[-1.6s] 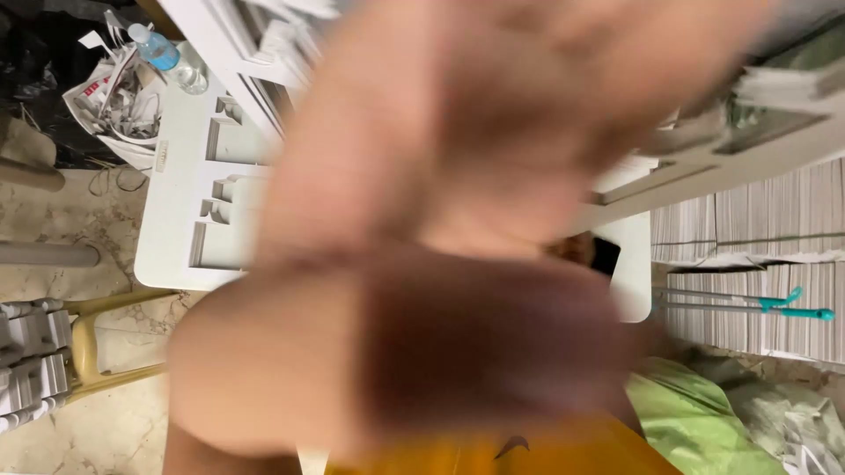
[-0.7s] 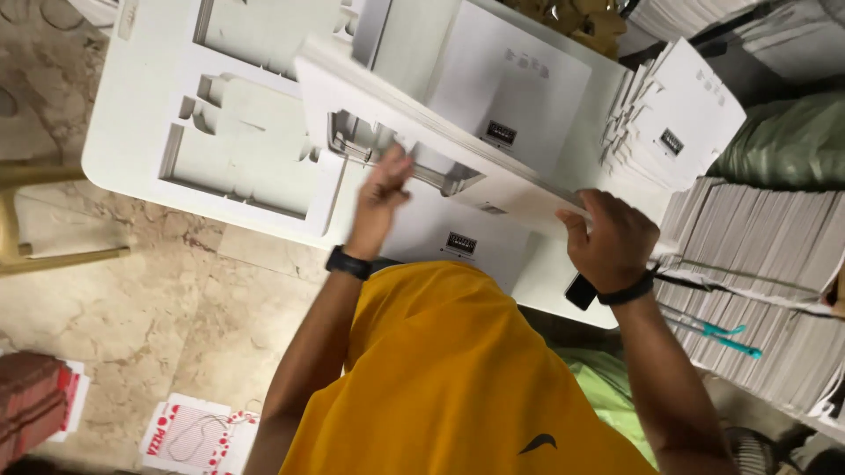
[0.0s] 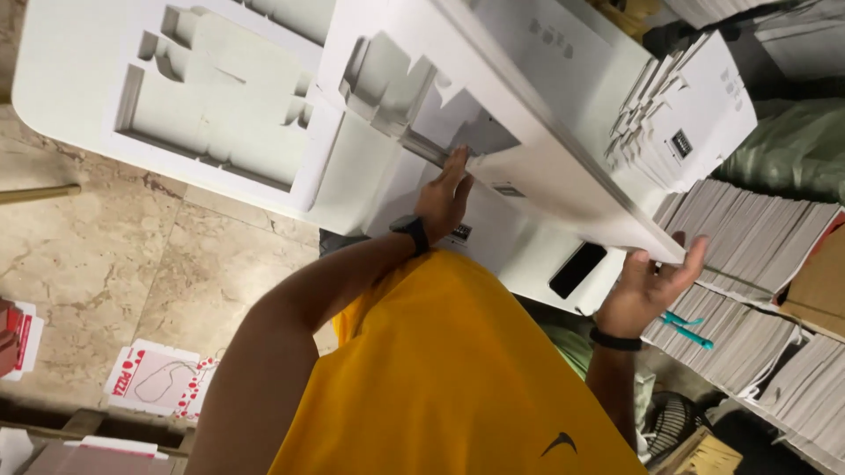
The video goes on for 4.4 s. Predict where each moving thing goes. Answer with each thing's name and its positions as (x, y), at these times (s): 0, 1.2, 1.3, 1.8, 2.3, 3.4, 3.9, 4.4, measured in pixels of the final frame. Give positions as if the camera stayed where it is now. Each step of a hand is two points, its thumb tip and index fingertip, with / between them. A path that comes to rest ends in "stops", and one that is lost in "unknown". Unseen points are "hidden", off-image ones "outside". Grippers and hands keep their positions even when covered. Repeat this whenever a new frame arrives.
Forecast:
stack of white die-cut cardboard sheets: (495, 156) (594, 135) (576, 123) (571, 167) (494, 153) (478, 162) (479, 159) (479, 149)
left hand: (470, 181)/(464, 151) (515, 134)/(536, 108) (519, 128)/(546, 103) (546, 163)/(554, 137) (425, 170)/(429, 151) (387, 203)/(370, 192) (387, 200)/(373, 188) (381, 207)/(368, 205)
right hand: (644, 258)/(702, 248) (621, 264)/(628, 274) (590, 269)/(592, 268) (574, 302)/(565, 290) (500, 249)/(499, 248) (410, 229)/(409, 243) (386, 210)/(399, 231) (391, 201)/(399, 222)

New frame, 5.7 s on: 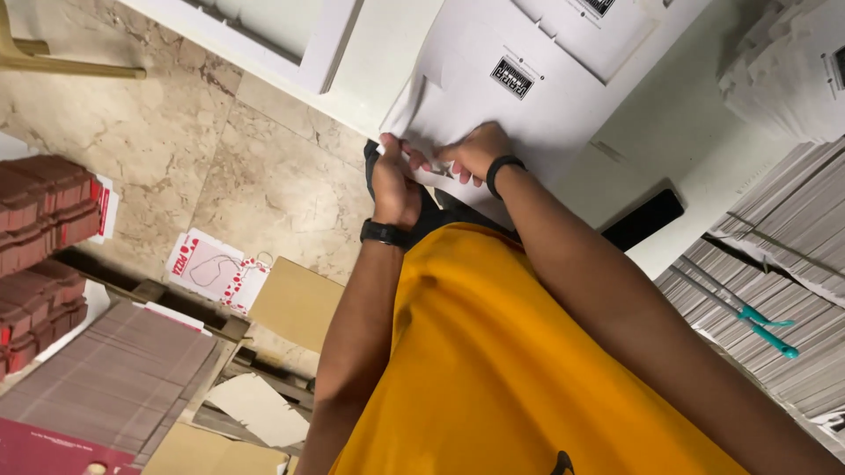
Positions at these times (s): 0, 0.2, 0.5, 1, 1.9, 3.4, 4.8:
stack of white die-cut cardboard sheets: (539, 50) (535, 56) (544, 55) (517, 70) (507, 68) (519, 53) (521, 64)
left hand: (385, 136)/(410, 151) (396, 144)/(418, 162) (375, 125)/(403, 137) (482, 182)/(501, 117) (475, 120)/(494, 76) (456, 36)/(431, 23) (501, 79)/(512, 51)
right hand: (431, 152)/(450, 170) (428, 154)/(448, 172) (451, 144)/(463, 164) (517, 218)/(491, 234) (504, 222)/(519, 227) (445, 39)/(445, 70) (521, 88)/(494, 111)

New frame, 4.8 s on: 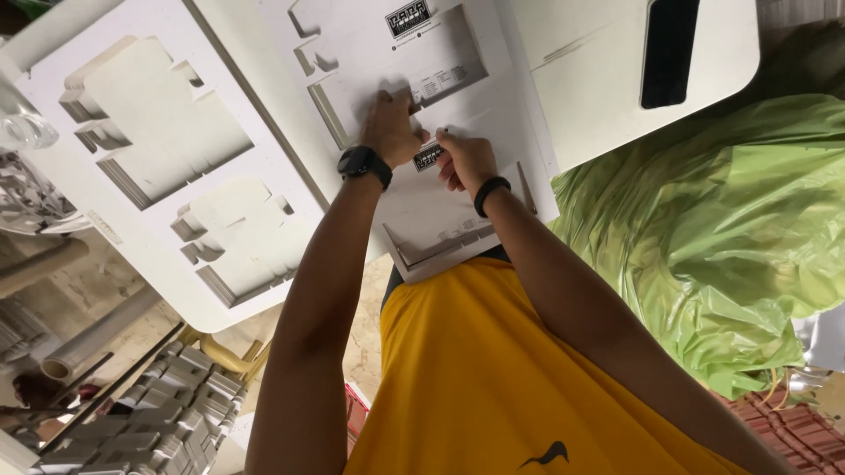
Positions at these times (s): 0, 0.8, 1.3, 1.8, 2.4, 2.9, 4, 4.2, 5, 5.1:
stack of white die-cut cardboard sheets: (422, 116) (420, 109) (417, 116) (421, 113) (417, 127) (421, 128) (417, 133) stops
left hand: (426, 134)/(413, 110) (431, 130)/(416, 117) (427, 139)/(419, 123) (427, 138)/(424, 120) (438, 139)/(436, 135) (412, 168)/(401, 137) (380, 166)/(382, 142) (356, 187)/(341, 171) (371, 211)/(367, 201) (373, 209)/(369, 202)
right hand: (437, 133)/(439, 166) (443, 142)/(441, 163) (428, 140)/(434, 169) (429, 139)/(432, 162) (443, 148)/(438, 163) (423, 152)/(434, 170) (388, 186)/(405, 195) (389, 186)/(405, 197) (372, 215)/(397, 228) (371, 215)/(395, 227)

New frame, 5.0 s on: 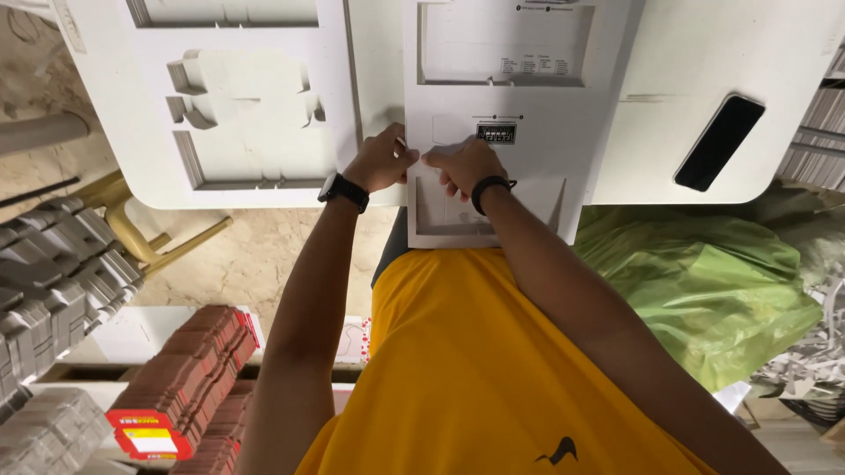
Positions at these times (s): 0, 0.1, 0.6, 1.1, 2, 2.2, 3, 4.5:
left hand: (414, 152)/(410, 140) (414, 151)/(410, 142) (423, 160)/(418, 146) (429, 163)/(409, 157) (436, 156)/(413, 136) (431, 154)/(413, 142) (561, 132)/(488, 86) (561, 127)/(473, 85)
right hand: (423, 157)/(441, 182) (423, 156)/(440, 180) (430, 152)/(441, 172) (433, 158)/(443, 177) (539, 137)/(537, 138) (586, 135)/(607, 119) (584, 126)/(596, 141) (581, 114)/(579, 126)

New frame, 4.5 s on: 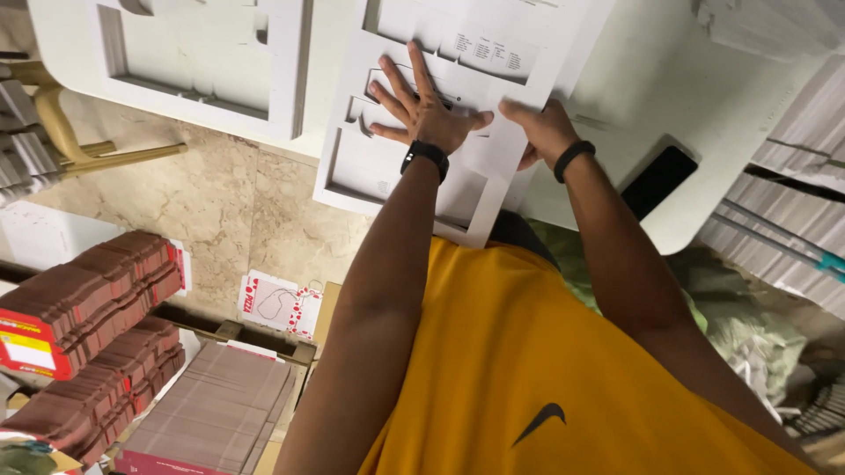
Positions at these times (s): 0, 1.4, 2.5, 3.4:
left hand: (492, 126)/(410, 53) (489, 164)/(433, 68) (494, 140)/(431, 57) (476, 154)/(432, 59)
right hand: (505, 113)/(506, 127) (501, 164)/(516, 169) (473, 163)/(484, 194) (470, 166)/(484, 194)

